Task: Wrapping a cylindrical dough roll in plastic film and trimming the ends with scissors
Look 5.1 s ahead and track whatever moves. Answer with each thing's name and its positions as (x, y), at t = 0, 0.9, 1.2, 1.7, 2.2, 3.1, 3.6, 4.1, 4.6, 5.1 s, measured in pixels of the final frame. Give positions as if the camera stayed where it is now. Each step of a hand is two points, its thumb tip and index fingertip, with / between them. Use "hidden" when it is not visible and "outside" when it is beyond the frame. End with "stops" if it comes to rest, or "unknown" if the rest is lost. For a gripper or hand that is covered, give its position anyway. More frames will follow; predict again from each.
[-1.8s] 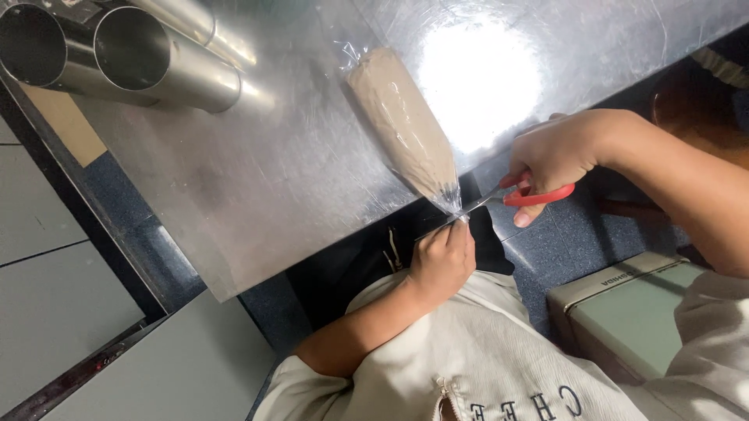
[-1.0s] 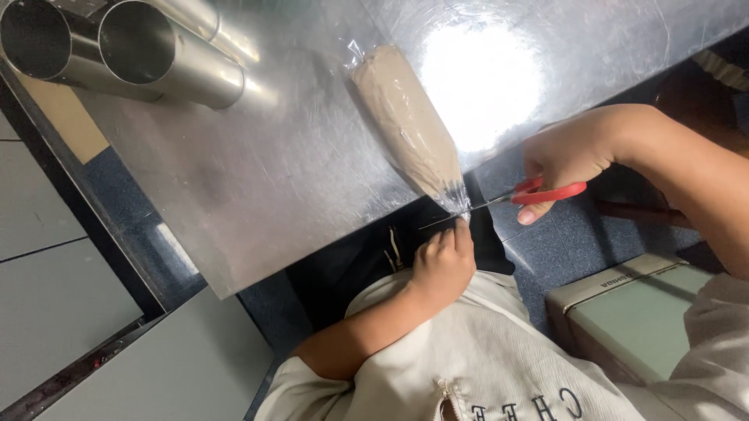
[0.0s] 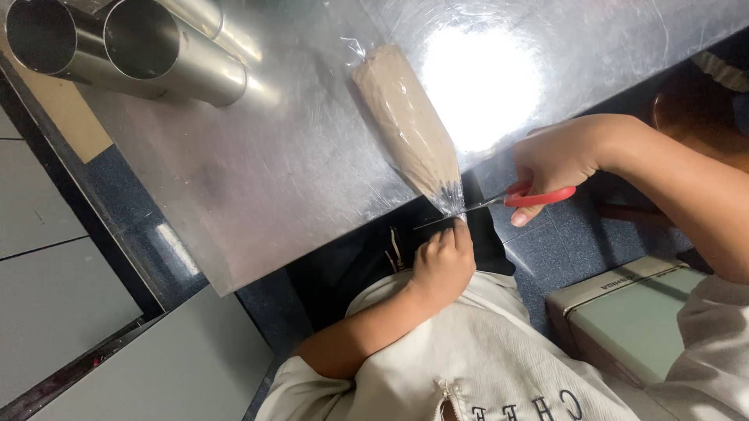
red-handled scissors: (502, 199) (507, 202) (508, 202) (522, 202) (503, 204) (523, 204) (512, 207) (521, 206) (506, 207) (492, 209)
right hand: (511, 230)/(551, 173) (514, 239)/(557, 192) (520, 243)/(567, 188) (527, 234)/(581, 178) (510, 244)/(556, 188) (528, 235)/(585, 183) (518, 238)/(567, 191) (531, 240)/(579, 188) (512, 237)/(555, 187) (501, 249)/(544, 201)

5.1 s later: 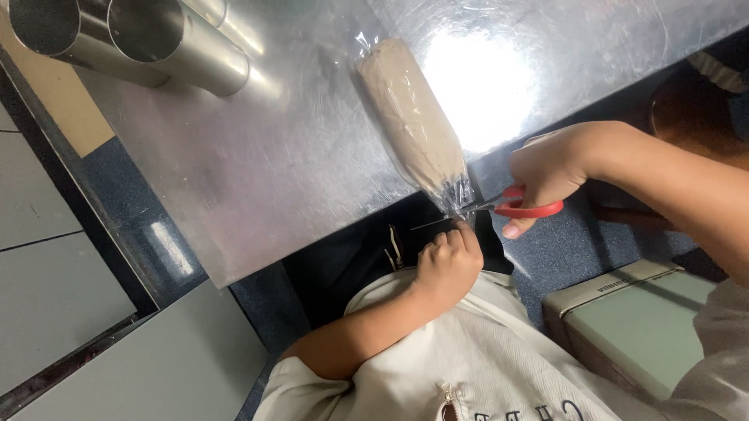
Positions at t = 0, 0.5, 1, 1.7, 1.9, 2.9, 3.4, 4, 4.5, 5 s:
red-handled scissors: (494, 202) (505, 202) (507, 203) (503, 202) (500, 201) (516, 201) (495, 205) (502, 203) (506, 202) (500, 210)
left hand: (460, 236)/(456, 221) (459, 236)/(456, 219) (464, 228)/(472, 236) (469, 232)/(475, 248) (469, 233)/(474, 250) (468, 238)/(468, 256) (467, 237)/(471, 247) (478, 230)/(474, 259) (478, 233)/(472, 262) (474, 234)/(479, 246)
right hand: (502, 243)/(545, 195) (512, 231)/(557, 183) (520, 239)/(564, 195) (514, 233)/(556, 185) (511, 235)/(557, 189) (530, 233)/(576, 191) (522, 236)/(540, 206) (529, 234)/(551, 213) (529, 239)/(560, 201) (524, 243)/(551, 210)

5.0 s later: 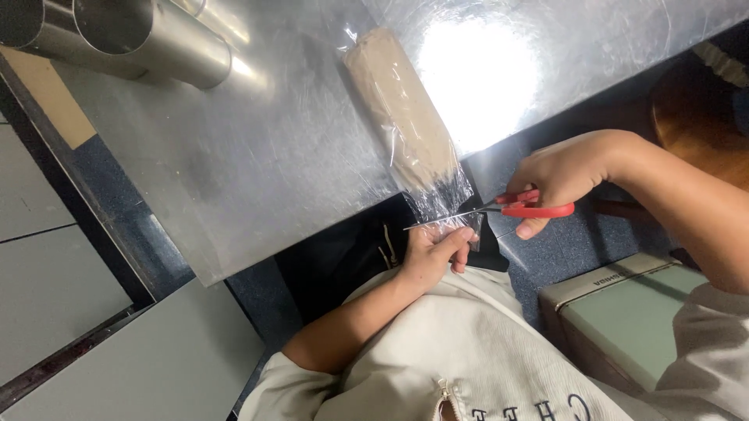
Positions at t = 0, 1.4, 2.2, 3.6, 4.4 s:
red-handled scissors: (493, 207) (479, 210) (469, 217) (571, 11) (571, 11)
left hand: (467, 230)/(472, 243) (472, 233)/(467, 261) (479, 249)/(470, 273) (406, 161)/(351, 129) (360, 90)/(296, 72)
right hand: (518, 241)/(547, 206) (500, 235)/(527, 216) (495, 244)/(516, 228) (468, 191)/(467, 184) (389, 203)/(421, 159)

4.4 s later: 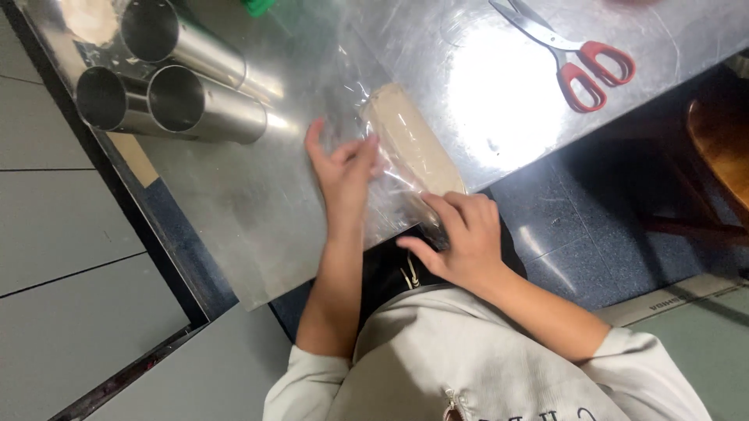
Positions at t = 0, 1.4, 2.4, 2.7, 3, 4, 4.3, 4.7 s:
dough roll in clear plastic film: (413, 150) (406, 142) (416, 156) (415, 157) (414, 155) (414, 135) (394, 154) (394, 151)
left hand: (372, 138)/(318, 124) (374, 82)/(352, 60) (438, 231)/(440, 227) (432, 225)/(433, 219) (372, 115)/(369, 117) (360, 149)/(348, 158) (329, 173)/(311, 163) (273, 189)/(281, 196)
right hand: (400, 238)/(426, 197) (427, 186)/(433, 187) (479, 222)/(463, 212) (471, 218)/(477, 207) (400, 243)/(438, 174) (456, 127)/(453, 133) (410, 121)/(408, 125) (471, 108)/(468, 103)

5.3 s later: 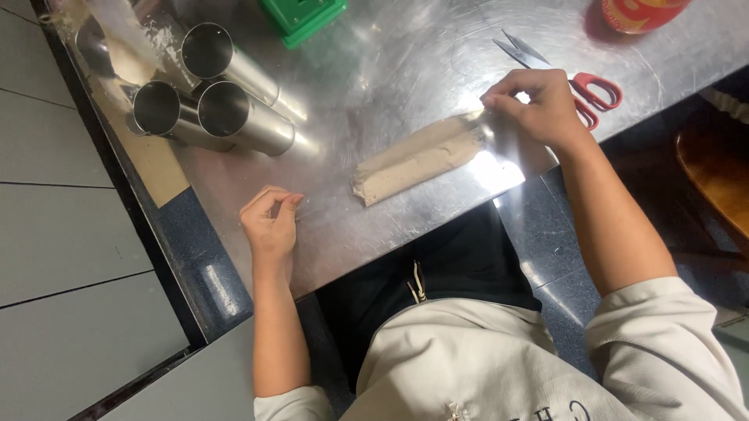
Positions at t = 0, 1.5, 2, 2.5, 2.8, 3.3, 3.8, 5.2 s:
left hand: (302, 192)/(301, 205) (298, 195)/(297, 196) (384, 174)/(369, 142) (401, 148)/(398, 149) (402, 147)/(396, 149) (400, 152)/(396, 152) (334, 189)/(330, 191) (364, 183)/(364, 178)
right hand: (482, 100)/(485, 100) (475, 125)/(476, 98) (478, 117)/(485, 111) (472, 115)/(478, 106) (499, 118)/(507, 112) (477, 107)/(478, 105) (485, 98)/(487, 100) (390, 162)/(393, 162)

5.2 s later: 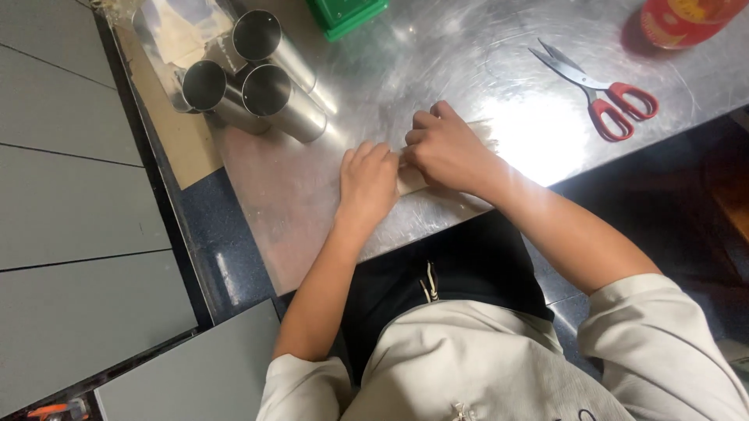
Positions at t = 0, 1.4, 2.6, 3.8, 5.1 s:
dough roll in clear plastic film: (431, 159) (426, 163) (430, 160) (433, 166) (449, 160)
left hand: (388, 178)/(389, 172) (368, 174)/(375, 180) (235, 208)/(246, 208) (348, 230)/(348, 225) (382, 60)/(385, 65)
right hand: (417, 158)/(419, 159) (433, 151)/(441, 150) (581, 93)/(561, 116) (527, 128)/(531, 117) (482, 225)/(491, 231)

